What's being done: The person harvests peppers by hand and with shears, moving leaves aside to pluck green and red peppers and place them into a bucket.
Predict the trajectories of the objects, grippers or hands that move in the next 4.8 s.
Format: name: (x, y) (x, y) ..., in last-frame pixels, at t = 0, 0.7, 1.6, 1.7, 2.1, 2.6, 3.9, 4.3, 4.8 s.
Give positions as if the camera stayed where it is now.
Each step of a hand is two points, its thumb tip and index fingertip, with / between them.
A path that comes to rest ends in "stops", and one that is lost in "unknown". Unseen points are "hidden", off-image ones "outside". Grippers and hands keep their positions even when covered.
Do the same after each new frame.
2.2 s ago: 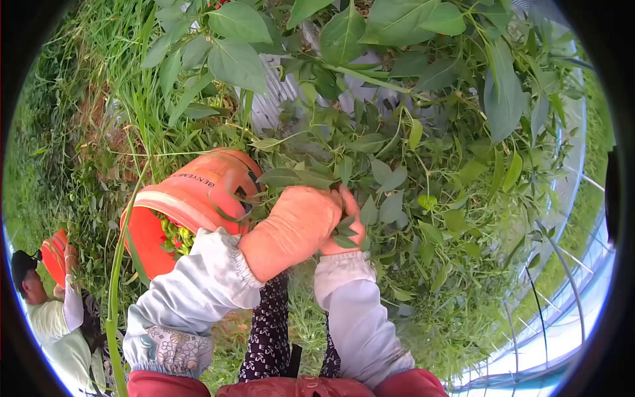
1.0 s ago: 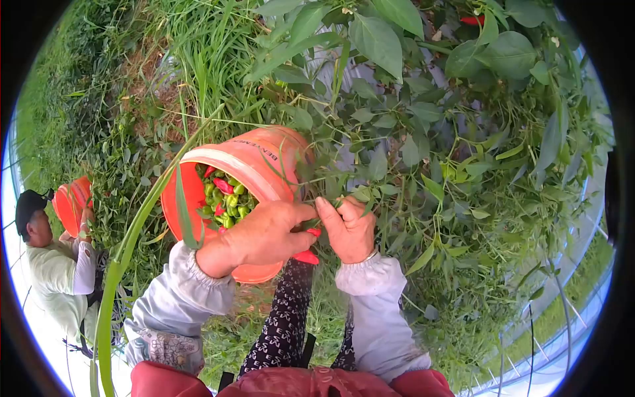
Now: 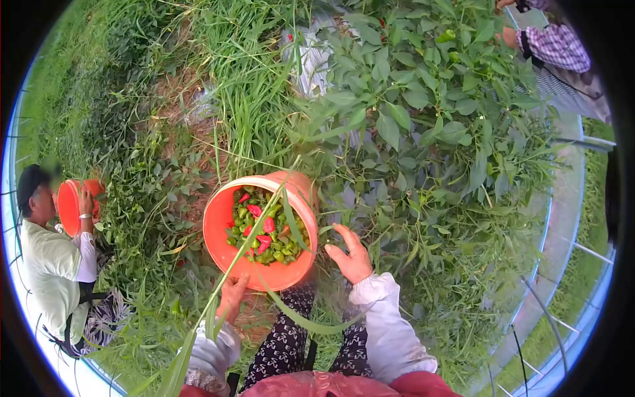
orange plastic bucket of peppers: (261, 230) (266, 229) (261, 208) (259, 184) (206, 42) outside outside stops
long grass stalk with seed head: (233, 263) (233, 263) (290, 24) (354, 5) (393, 41) (418, 52) (373, 57) stops
long red pepper bunched with green peppers: hidden hidden hidden hidden hidden hidden (510, 34) (510, 34) (499, 60)
leafy pepper plant branch: hidden hidden hidden hidden hidden hidden (458, 86) (454, 112) (414, 95)
left hand: (246, 274)/(246, 279) (250, 275)/(248, 265) (245, 262)/(242, 252) (238, 247)/(238, 236) (151, 119)/(168, 125) (205, 16)/(208, 17) (402, 16)/(402, 21) (463, 81)/(472, 83) (407, 92)/(396, 88)
right hand: (332, 245)/(340, 224) (398, 286)/(399, 277) (317, 92)/(328, 106) (362, 73)/(365, 90) (413, 112)/(410, 122) (417, 106)/(411, 115) (487, 109)/(501, 105) (467, 126)/(479, 129) (418, 112)/(435, 119)

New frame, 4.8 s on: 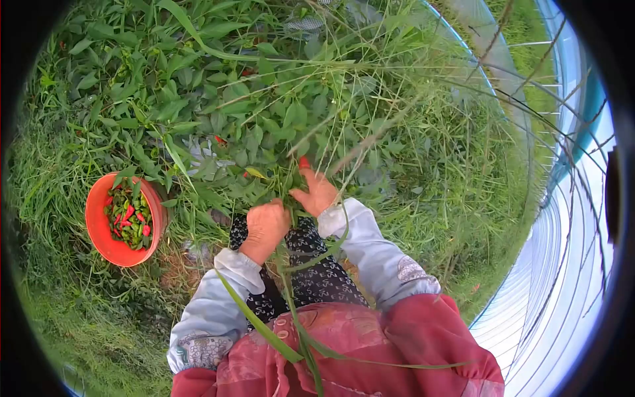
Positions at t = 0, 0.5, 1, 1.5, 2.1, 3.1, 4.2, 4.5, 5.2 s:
long red pepper bunched with green peppers: (304, 163) (317, 166) (327, 169) (335, 163) (291, 185) (249, 154) (270, 188) (302, 228) (303, 205)
leafy pepper plant branch: (283, 189) (297, 195) (311, 203) (326, 210) (326, 210) (326, 210) (276, 196) (274, 198) (286, 197)
left hand: (285, 211)/(277, 212) (296, 174)/(294, 169) (297, 177)/(291, 169) (303, 176)/(301, 159) (290, 199)/(283, 186) (250, 168)/(249, 167) (260, 209)/(257, 200) (297, 244)/(292, 234) (282, 222)/(277, 205)
right hand: (295, 192)/(303, 170) (282, 219)/(279, 209) (274, 261)/(267, 258) (351, 230)/(347, 240) (349, 230)/(349, 231) (271, 174)/(271, 166) (266, 173)/(261, 162) (259, 169)/(263, 157) (267, 165)/(272, 151)

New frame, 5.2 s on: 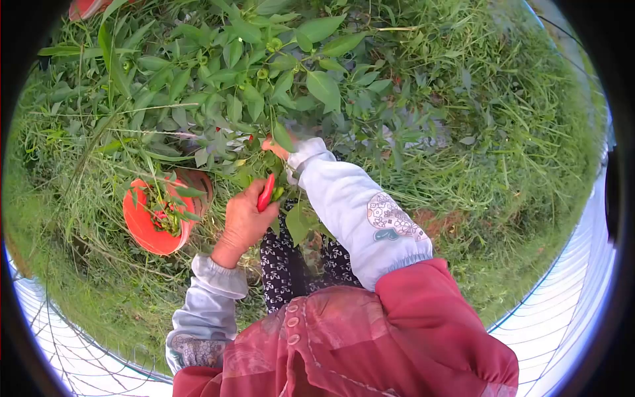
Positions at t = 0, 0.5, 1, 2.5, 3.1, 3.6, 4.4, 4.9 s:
long red pepper bunched with green peppers: (267, 193) (218, 146) (251, 149) (264, 169) (169, 218) (162, 208) stops
leafy pepper plant branch: (278, 174) (277, 173) (282, 173) (278, 171) (295, 168) (307, 152) (261, 143) (257, 163)
left hand: (272, 205)/(265, 186) (238, 156)/(239, 147) (275, 159)/(275, 154) (267, 200)/(257, 174) (173, 228)/(167, 225) (237, 171)/(236, 161) (210, 136)/(211, 126) (240, 176)/(242, 167)
right hand: (261, 138)/(269, 120) (278, 150)/(271, 130) (280, 158)/(270, 134) (258, 157)/(265, 162) (296, 138)/(298, 133) (320, 144)/(323, 133) (275, 100)/(268, 90) (243, 136)/(240, 128)

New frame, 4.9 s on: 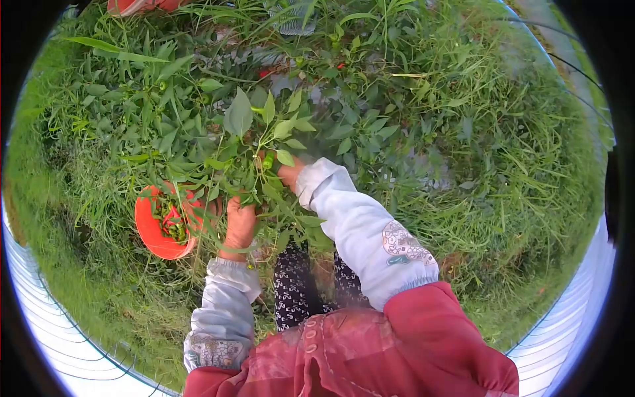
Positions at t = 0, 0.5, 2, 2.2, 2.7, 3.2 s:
leafy pepper plant branch: (270, 189) (267, 200) (319, 184) (317, 188) (316, 195) (310, 195)
small handful of green and red peppers: hidden hidden (247, 156) (264, 173) (289, 180) (293, 197)
left hand: (253, 198)/(256, 191) (271, 209)/(266, 206) (248, 182)/(248, 170) (261, 193)/(262, 187) (294, 187)/(291, 175) (291, 202)/(292, 193)
right hand: (260, 163)/(258, 155) (258, 174)/(258, 164) (323, 178)/(320, 173) (320, 182)/(314, 178) (307, 190)/(302, 187) (304, 190)/(301, 185)

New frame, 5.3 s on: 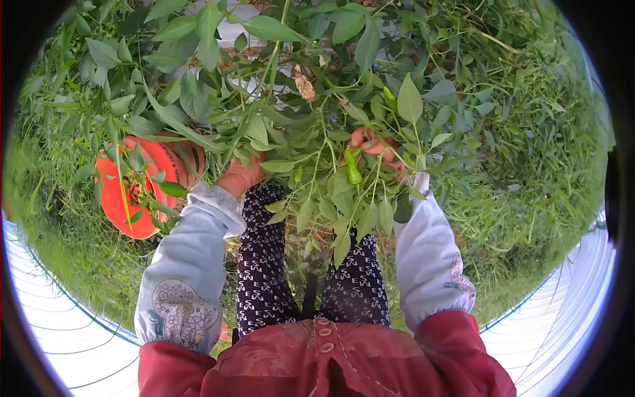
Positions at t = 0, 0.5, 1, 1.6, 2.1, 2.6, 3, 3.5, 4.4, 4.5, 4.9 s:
leafy pepper plant branch: (349, 164) (359, 161) (358, 157) (383, 149) (408, 144) (406, 145) (396, 146) (386, 156) (379, 158) stops
left hand: (252, 152)/(254, 138) (275, 167)/(282, 159) (272, 178)/(277, 167) (252, 163)/(247, 157) (265, 140)/(263, 131) (291, 171)/(292, 159) (299, 216)/(301, 208) (277, 228)/(282, 223) (264, 184)/(267, 180) (253, 165)/(256, 165) (267, 106)/(264, 94)
right hand: (359, 146)/(345, 142) (376, 139)/(367, 138) (381, 142)/(367, 135) (405, 128)/(391, 123) (415, 121)/(404, 124) (419, 120)/(404, 129) (412, 125)/(395, 133) (406, 132)/(386, 137) (405, 137)/(382, 138) stops

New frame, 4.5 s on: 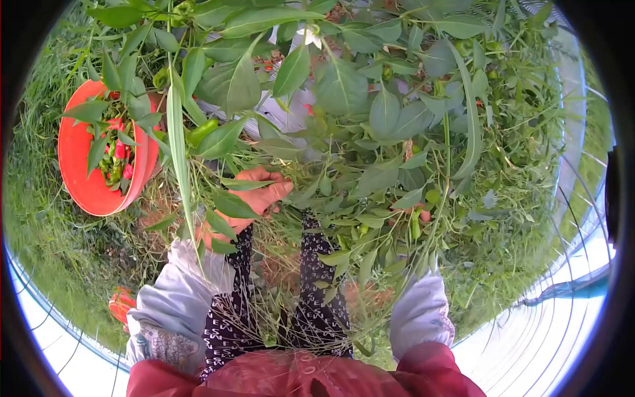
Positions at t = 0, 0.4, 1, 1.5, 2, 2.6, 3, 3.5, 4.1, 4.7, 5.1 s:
orange plastic bucket of peppers: (110, 147) (110, 147) (110, 147) (107, 147) (108, 146) (120, 145) (119, 146) (204, 161) stops
leafy pepper plant branch: (397, 223) (394, 222) (386, 225) (337, 218) (342, 221) (339, 225) (334, 221) (310, 223) (297, 212) (298, 208) (292, 213)
left hand: (293, 194)/(290, 193) (306, 131)/(307, 118) (277, 176)/(278, 163) (90, 167)/(92, 159) (86, 156)/(88, 153) (90, 153)/(92, 150) (83, 154)/(84, 151) (213, 257)/(216, 236) (412, 105)/(412, 100) (362, 83)/(360, 75) (390, 106)/(394, 96)
right hand: (423, 215)/(401, 208) (420, 215)/(398, 206) (417, 216)/(391, 203) (361, 216)/(353, 203) (365, 209)/(359, 202) (357, 208)/(352, 198) (352, 220)/(345, 209) (320, 235)/(317, 231) (306, 219)/(307, 206) (306, 222)/(306, 204) (302, 218)/(304, 211)

